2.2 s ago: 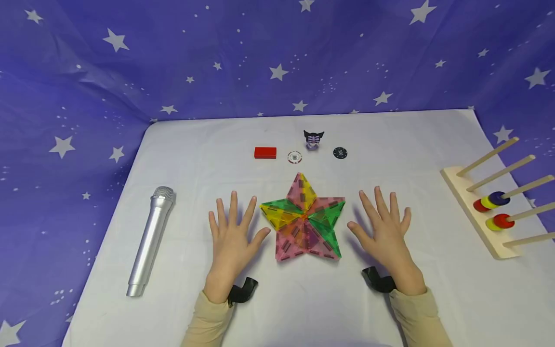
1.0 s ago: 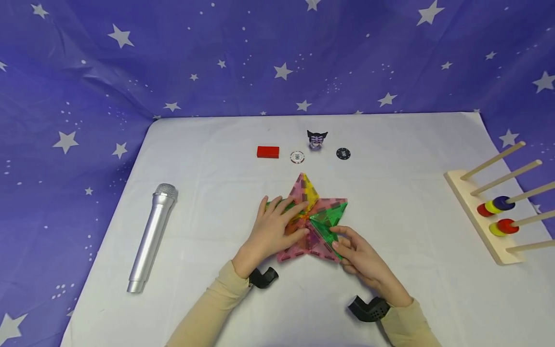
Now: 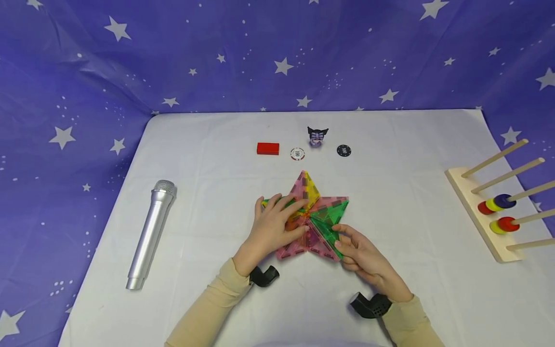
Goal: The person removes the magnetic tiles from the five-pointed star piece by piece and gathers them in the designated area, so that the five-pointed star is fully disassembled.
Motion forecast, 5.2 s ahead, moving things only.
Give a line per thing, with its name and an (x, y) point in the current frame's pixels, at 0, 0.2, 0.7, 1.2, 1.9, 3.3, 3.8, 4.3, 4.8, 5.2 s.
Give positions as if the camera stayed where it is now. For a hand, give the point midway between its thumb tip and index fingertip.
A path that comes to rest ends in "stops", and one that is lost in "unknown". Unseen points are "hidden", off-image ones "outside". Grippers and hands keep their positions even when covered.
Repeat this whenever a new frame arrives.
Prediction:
green triangular magnetic tile: (328, 232) (329, 237) (364, 213) (425, 191) (419, 187) stops
pink triangular magnetic tile: (318, 244) (318, 244) (318, 244) (318, 244) (318, 244) (320, 238) (321, 238) (340, 216) (390, 183) (387, 184)
right hand: (333, 238) (334, 240) (370, 218) (427, 195) (422, 195) (324, 250) (326, 249) (347, 228) (389, 191) (392, 189)

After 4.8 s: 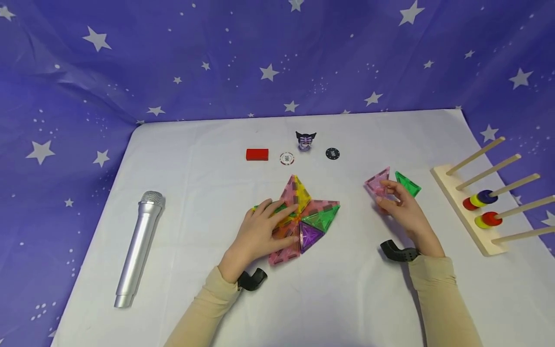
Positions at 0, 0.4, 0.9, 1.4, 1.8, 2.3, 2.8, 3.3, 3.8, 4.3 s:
purple triangular magnetic tile: (309, 236) (309, 236) (309, 236) (309, 236) (305, 235) (305, 236) (305, 236) (310, 238) (313, 248) (340, 205)
right hand: (378, 192) (380, 190) (379, 190) (318, 227) (299, 238) (299, 237) (300, 237) (306, 240) (314, 246) (346, 204)

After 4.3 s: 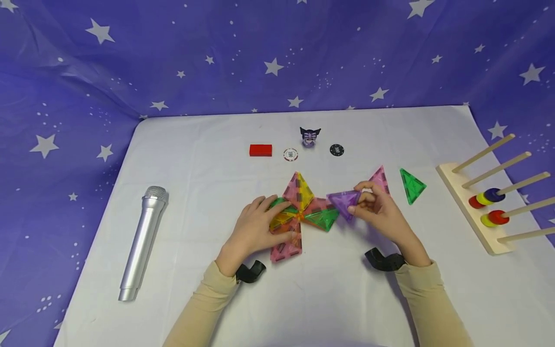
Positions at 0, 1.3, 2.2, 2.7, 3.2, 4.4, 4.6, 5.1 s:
purple triangular magnetic tile: (344, 202) (342, 179) stops
pink triangular magnetic tile: (290, 247) (290, 247) (289, 246) (291, 245) (315, 237) (426, 224) stops
right hand: (351, 202) (326, 211) (294, 239) (299, 239) (324, 235) (437, 222) (439, 221) (375, 223)

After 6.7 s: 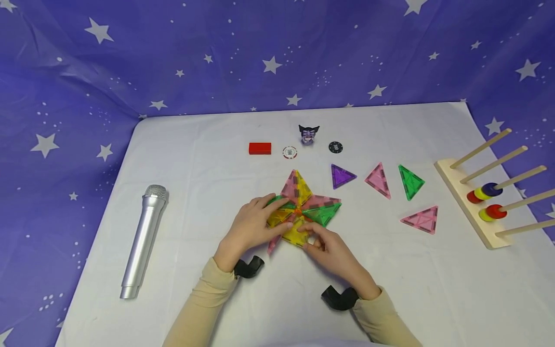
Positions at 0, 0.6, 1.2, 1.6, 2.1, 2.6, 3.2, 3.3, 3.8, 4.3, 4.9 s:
small yellow triangular magnetic tile: (297, 232) (305, 235) (377, 217) stops
pink triangular magnetic tile: (273, 244) (273, 244) (273, 244) (273, 244) (273, 244) (273, 244) (284, 238) (283, 239) (289, 238) (332, 223) (340, 221)
long yellow triangular magnetic tile: (277, 217) (277, 217) (277, 217) (277, 217) (277, 217) (277, 217) (276, 218) (275, 217) (273, 221) (268, 223) (265, 223)
green triangular magnetic tile: (278, 201) (278, 201) (278, 201) (278, 201) (278, 201) (278, 201) (281, 204) (281, 205) (277, 208) (268, 210) (264, 209)
multicolored magnetic tile star: (299, 207) (299, 207) (299, 207) (299, 207) (299, 207) (299, 207) (299, 208) (298, 208) (296, 209) (288, 209) (286, 208)
left hand: (288, 213) (289, 214) (288, 214) (288, 214) (288, 214) (287, 214) (279, 212) (278, 212) (276, 215) (266, 218) (259, 218)
right hand: (300, 240) (312, 242) (382, 221) (381, 220) (351, 223) (288, 228) (284, 237) (283, 239) (290, 240) (336, 226) (344, 214)

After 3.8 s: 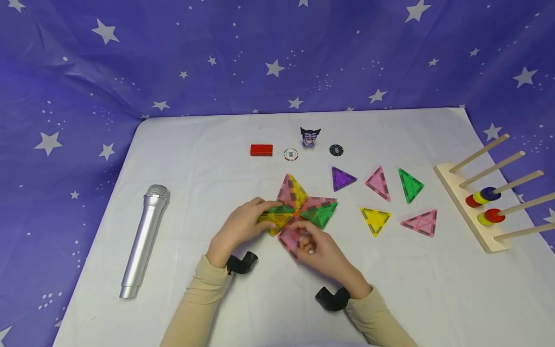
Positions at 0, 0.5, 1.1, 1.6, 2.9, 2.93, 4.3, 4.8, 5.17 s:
pink triangular magnetic tile: (290, 239) (333, 224) (340, 222) stops
long yellow triangular magnetic tile: (274, 222) (269, 224) (266, 223) (266, 223) (264, 222) (263, 222) (264, 175) stops
green triangular magnetic tile: (278, 209) (269, 211) stops
multicolored magnetic tile star: (297, 210) (289, 210) (288, 209) (288, 210) (287, 201) stops
left hand: (277, 216) (267, 219) (260, 218) (259, 217) (256, 220) (257, 220) (257, 171) (247, 186) (254, 216)
right hand: (291, 241) (337, 228) (345, 216) (341, 211) (281, 211) stops

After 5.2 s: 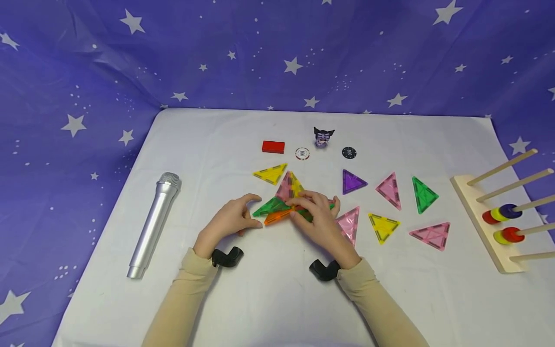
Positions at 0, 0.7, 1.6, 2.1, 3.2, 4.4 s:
green triangular magnetic tile: (272, 206) (274, 201) (272, 203) (257, 187) (239, 169) (239, 171)
orange triangular magnetic tile: (276, 218) (276, 218) (276, 218) (276, 218) (276, 218) (278, 206)
left hand: (261, 212) (261, 196) (267, 203) (250, 188) (232, 168) (269, 208)

